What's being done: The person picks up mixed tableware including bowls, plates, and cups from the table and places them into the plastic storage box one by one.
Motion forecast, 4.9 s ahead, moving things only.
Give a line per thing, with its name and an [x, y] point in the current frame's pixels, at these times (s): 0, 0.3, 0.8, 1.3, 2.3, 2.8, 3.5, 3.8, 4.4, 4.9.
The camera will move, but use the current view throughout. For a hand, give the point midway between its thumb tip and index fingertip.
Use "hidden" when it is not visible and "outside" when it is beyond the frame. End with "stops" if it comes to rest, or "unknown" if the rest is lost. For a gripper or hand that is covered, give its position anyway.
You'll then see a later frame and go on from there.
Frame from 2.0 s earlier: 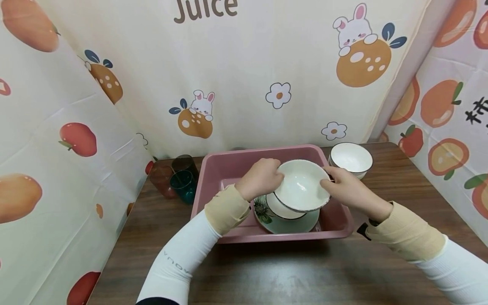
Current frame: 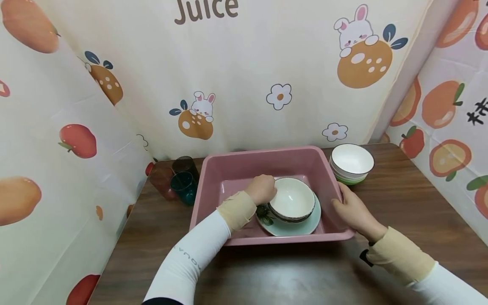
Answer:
left hand: [273, 191] [273, 192] [276, 187] [259, 169] [202, 205] stops
right hand: [335, 192] [335, 192] [334, 192] [335, 192] [335, 192] [334, 193] [362, 156] [376, 143] [373, 158] [373, 157]

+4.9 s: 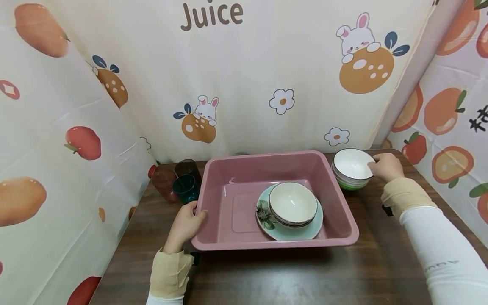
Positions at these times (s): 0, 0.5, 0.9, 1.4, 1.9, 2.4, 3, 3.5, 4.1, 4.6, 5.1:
white bowl with dark rim: [354, 164] [357, 160] [355, 153] [344, 156] [325, 170] [313, 180] [300, 187] [298, 195] [298, 191] [294, 197] [296, 200]
left hand: [205, 210] [204, 210] [206, 211] [205, 211] [205, 208] [199, 195] [263, 174] [284, 184] [281, 180] [279, 186] [283, 189]
right hand: [375, 162] [380, 158] [379, 155] [364, 153] [345, 165] [334, 177] [322, 181] [318, 186] [327, 178] [333, 189] [336, 189]

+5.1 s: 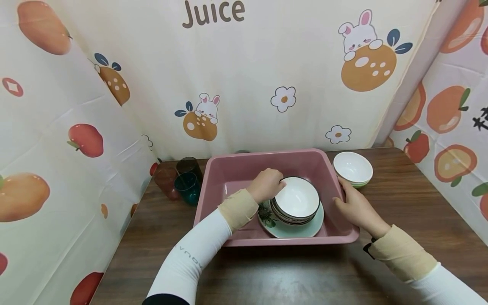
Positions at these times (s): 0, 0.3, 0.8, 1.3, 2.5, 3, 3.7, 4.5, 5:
left hand: [284, 186] [284, 185] [284, 184] [285, 183] [249, 172] [206, 185] [205, 206] stops
right hand: [337, 187] [338, 187] [338, 187] [338, 187] [338, 188] [338, 188] [338, 189] [348, 172] [369, 152]

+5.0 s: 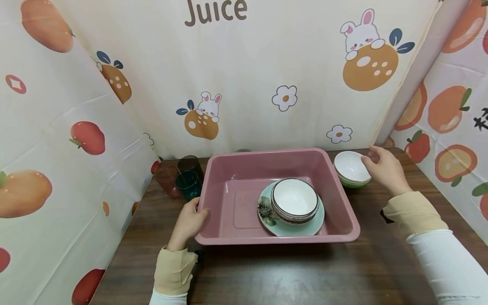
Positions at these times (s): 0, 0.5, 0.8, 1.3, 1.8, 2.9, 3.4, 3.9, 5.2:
plain white plastic bowl: [352, 166] [353, 166] [353, 167] [353, 167] [357, 164] [340, 154] [326, 166] [316, 171] [303, 185]
left hand: [206, 206] [207, 206] [206, 206] [206, 206] [206, 205] [208, 204] [202, 195] [223, 165] [287, 174]
right hand: [370, 151] [375, 163] [375, 167] [376, 165] [380, 163] [363, 151] [347, 162] [337, 166] [319, 175]

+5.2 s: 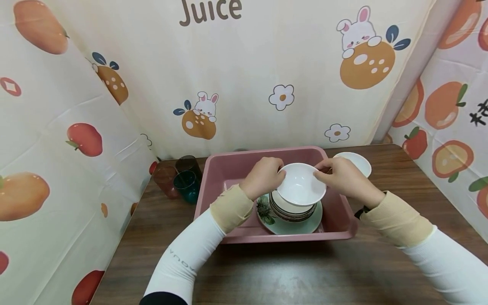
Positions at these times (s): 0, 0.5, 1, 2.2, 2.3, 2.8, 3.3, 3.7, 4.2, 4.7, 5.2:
plain white plastic bowl: [300, 184] [296, 188] [297, 192] [294, 194] stops
left hand: [284, 174] [284, 177] [286, 180] [282, 183] [282, 184] [257, 169] [199, 188] [205, 203] stops
right hand: [316, 174] [330, 170] [330, 180] [334, 181] [334, 181] [334, 182] [334, 182] [334, 182] [333, 180] [357, 152] [371, 163]

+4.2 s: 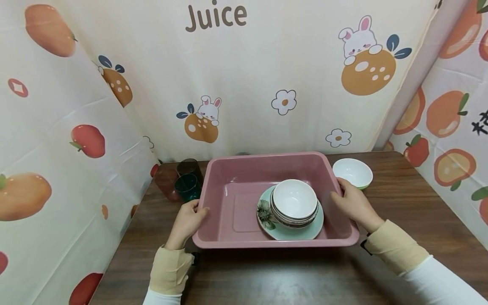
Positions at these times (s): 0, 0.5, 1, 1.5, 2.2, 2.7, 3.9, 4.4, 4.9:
plain white plastic bowl: [353, 172] [353, 172] [351, 172] [352, 172] [354, 162] [349, 153] [315, 173] [307, 180] [303, 185]
left hand: [207, 208] [207, 208] [206, 207] [206, 207] [207, 207] [206, 208] [232, 178] [282, 174] [286, 173]
right hand: [335, 185] [358, 157] [373, 169] [373, 171] [377, 161] [370, 153] [332, 170] [323, 175] [317, 179]

